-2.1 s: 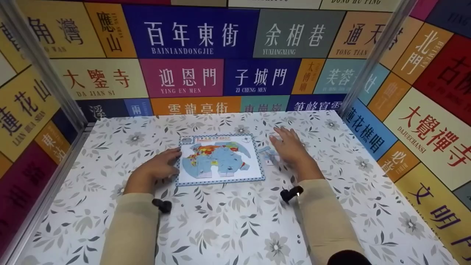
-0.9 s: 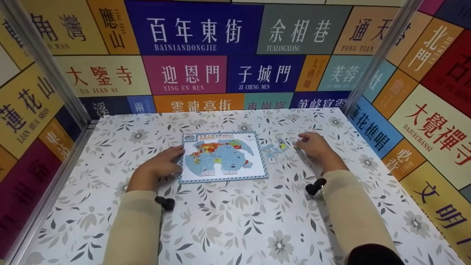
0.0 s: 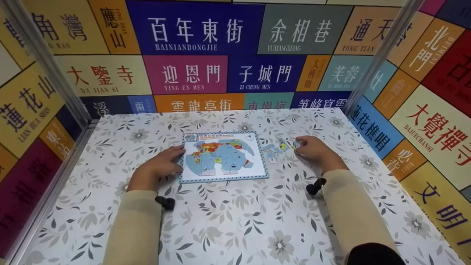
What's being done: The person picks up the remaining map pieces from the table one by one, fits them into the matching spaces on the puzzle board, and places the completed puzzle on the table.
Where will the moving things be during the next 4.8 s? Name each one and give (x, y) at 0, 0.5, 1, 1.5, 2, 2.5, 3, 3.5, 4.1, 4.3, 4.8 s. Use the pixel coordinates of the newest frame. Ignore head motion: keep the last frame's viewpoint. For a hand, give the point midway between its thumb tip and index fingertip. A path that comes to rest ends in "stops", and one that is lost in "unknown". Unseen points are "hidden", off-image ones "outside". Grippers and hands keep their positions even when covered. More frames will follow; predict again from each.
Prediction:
light blue curved map piece: (297, 145) (297, 145) (296, 146) (296, 146) (294, 146) (294, 143) (282, 141) (256, 141) (231, 142) (223, 143) (202, 146)
right hand: (299, 142) (300, 143) (299, 143) (298, 144) (297, 144) (296, 142) (282, 138) (258, 139) (234, 141) (225, 141) (208, 144)

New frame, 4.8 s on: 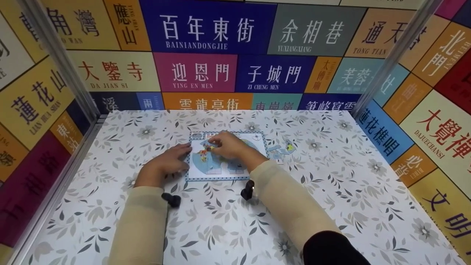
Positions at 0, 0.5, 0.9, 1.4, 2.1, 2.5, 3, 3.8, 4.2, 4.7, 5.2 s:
light blue curved map piece: (209, 144) (202, 148) (200, 149) stops
right hand: (215, 143) (206, 146) (206, 147) (206, 145) (207, 145) (206, 144) (204, 145) (205, 146) (210, 141) (230, 136) (256, 134)

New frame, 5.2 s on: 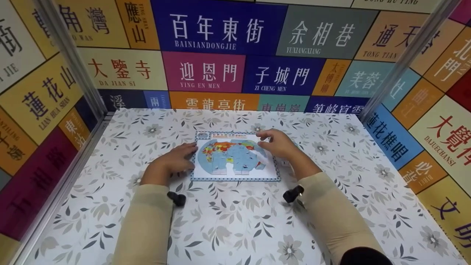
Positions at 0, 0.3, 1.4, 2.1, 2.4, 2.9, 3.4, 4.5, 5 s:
light blue ocean map piece: (288, 153) (288, 153) (288, 153) (288, 153) (288, 154) (288, 153) (287, 152) (283, 151) (272, 156)
right hand: (262, 136) (275, 137) (292, 148) (292, 151) (293, 151) (294, 151) (294, 151) (289, 149) (279, 152)

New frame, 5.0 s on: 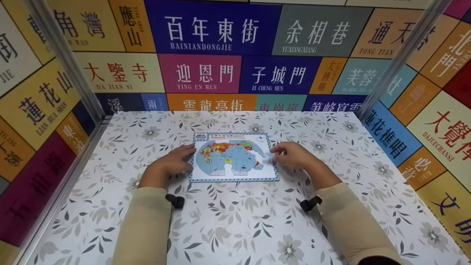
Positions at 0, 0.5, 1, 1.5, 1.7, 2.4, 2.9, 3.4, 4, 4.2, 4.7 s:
light blue ocean map piece: (270, 155) (260, 160) (255, 164) (255, 169) stops
right hand: (277, 152) (265, 157) (261, 162) (259, 168) (260, 168) (259, 167) (260, 167) (260, 167) (261, 166) (264, 161) (277, 153)

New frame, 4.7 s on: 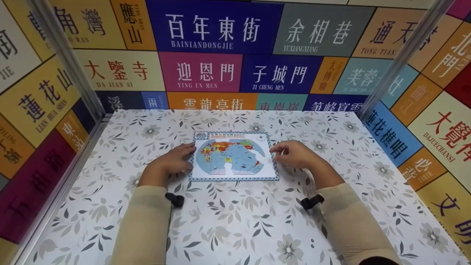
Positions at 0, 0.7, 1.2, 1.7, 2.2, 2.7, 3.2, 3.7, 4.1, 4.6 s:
blue and white map piece: hidden (283, 161) (283, 160) (283, 160) (281, 159) (275, 158) (265, 159) (249, 160) (236, 164) (227, 166)
right hand: (277, 152) (286, 153) (286, 157) (287, 158) (286, 158) (279, 156) (271, 157) (254, 159) (241, 161) (232, 162)

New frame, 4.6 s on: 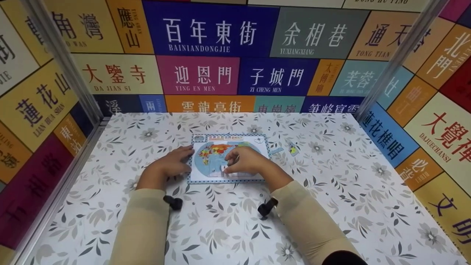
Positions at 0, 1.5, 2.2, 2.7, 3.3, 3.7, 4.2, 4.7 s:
right hand: (230, 164) (231, 169) (229, 168) (229, 168) (229, 168) (231, 165) (241, 155) (264, 150)

